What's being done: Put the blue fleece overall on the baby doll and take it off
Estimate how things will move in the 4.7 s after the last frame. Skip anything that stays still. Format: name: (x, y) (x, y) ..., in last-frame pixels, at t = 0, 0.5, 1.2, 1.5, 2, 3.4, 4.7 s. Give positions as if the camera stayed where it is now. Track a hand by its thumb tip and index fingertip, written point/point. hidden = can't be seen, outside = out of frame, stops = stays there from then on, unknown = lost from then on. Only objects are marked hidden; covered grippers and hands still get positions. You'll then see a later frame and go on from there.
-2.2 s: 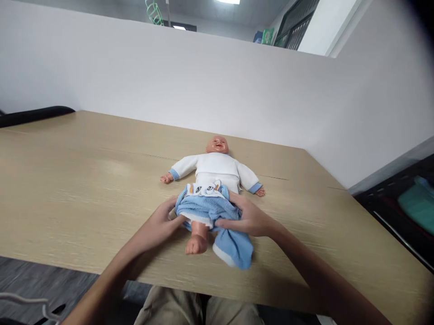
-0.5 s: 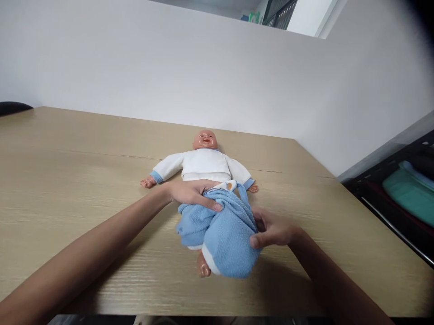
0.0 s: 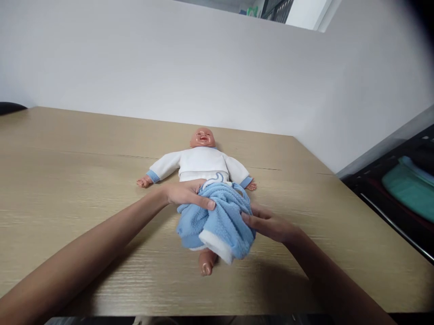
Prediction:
blue fleece overall: (217, 218) (216, 217) (219, 239) (218, 240) (221, 244) (201, 211) (197, 206)
baby doll: (203, 177) (203, 177) (203, 177) (203, 177) (203, 177) (200, 188) (200, 190)
left hand: (220, 211)/(224, 209) (210, 237)/(224, 225) (224, 236)/(230, 220) (217, 240)/(223, 214) (222, 242)/(227, 214) (182, 185)/(185, 187) (178, 179)/(181, 180)
right hand: (239, 217)/(226, 219) (245, 213)/(243, 232) (224, 255)/(226, 239) (240, 255)/(243, 245) (240, 254)/(236, 242) unknown

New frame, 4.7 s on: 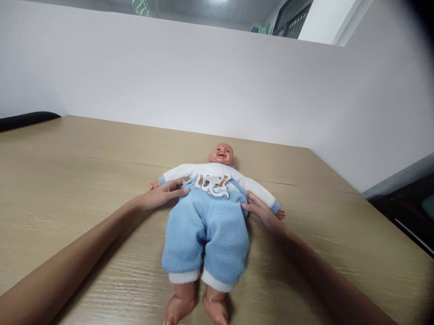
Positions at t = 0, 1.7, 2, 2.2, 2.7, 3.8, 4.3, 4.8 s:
left hand: (192, 192)/(193, 192) (194, 188)/(195, 191) (193, 181)/(198, 179) (194, 179)/(197, 180) (191, 179)/(192, 185) (185, 179)/(187, 181) (178, 188)/(181, 184) (174, 173)/(174, 179)
right hand: (240, 202)/(235, 194) (241, 195)/(244, 203) (246, 191)/(240, 186) (247, 188)/(241, 184) (245, 191)/(240, 187) (181, 177)/(178, 177) (197, 168)/(185, 163) (191, 176)/(197, 180)

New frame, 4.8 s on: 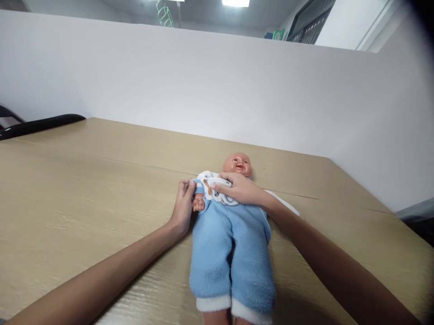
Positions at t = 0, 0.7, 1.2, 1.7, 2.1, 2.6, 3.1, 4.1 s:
right hand: (212, 185)/(216, 189) (226, 176)/(229, 179) (230, 174)/(233, 177) (232, 173)/(232, 174) (232, 173)/(236, 176) (234, 175)/(237, 178) (248, 192)/(253, 187) (292, 199)/(295, 189)

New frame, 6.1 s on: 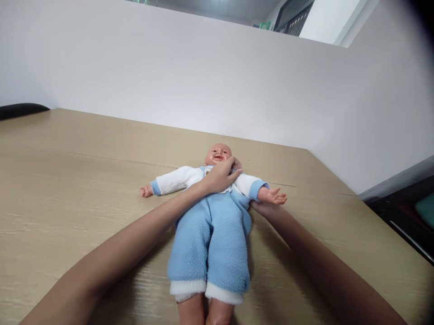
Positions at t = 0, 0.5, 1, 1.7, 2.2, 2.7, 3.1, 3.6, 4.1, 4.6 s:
left hand: (241, 171)/(239, 171) (237, 169)/(238, 168) (234, 172)/(240, 170) (237, 173)/(240, 173) (240, 176)/(239, 171) (196, 182)/(194, 182) (194, 185)/(188, 192) (194, 183)/(192, 185) (205, 177)/(206, 175) (250, 203)/(255, 182)

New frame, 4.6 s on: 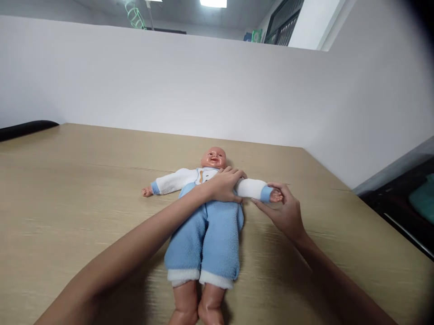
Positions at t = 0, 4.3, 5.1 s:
blue fleece overall: (207, 224) (184, 210) (202, 226)
baby doll: (209, 206) (187, 194) (206, 209)
left hand: (242, 201)/(246, 181) (198, 147)/(203, 152) (237, 179)/(238, 174)
right hand: (254, 199)/(266, 187) (238, 223)/(246, 229) (245, 210)/(250, 210)

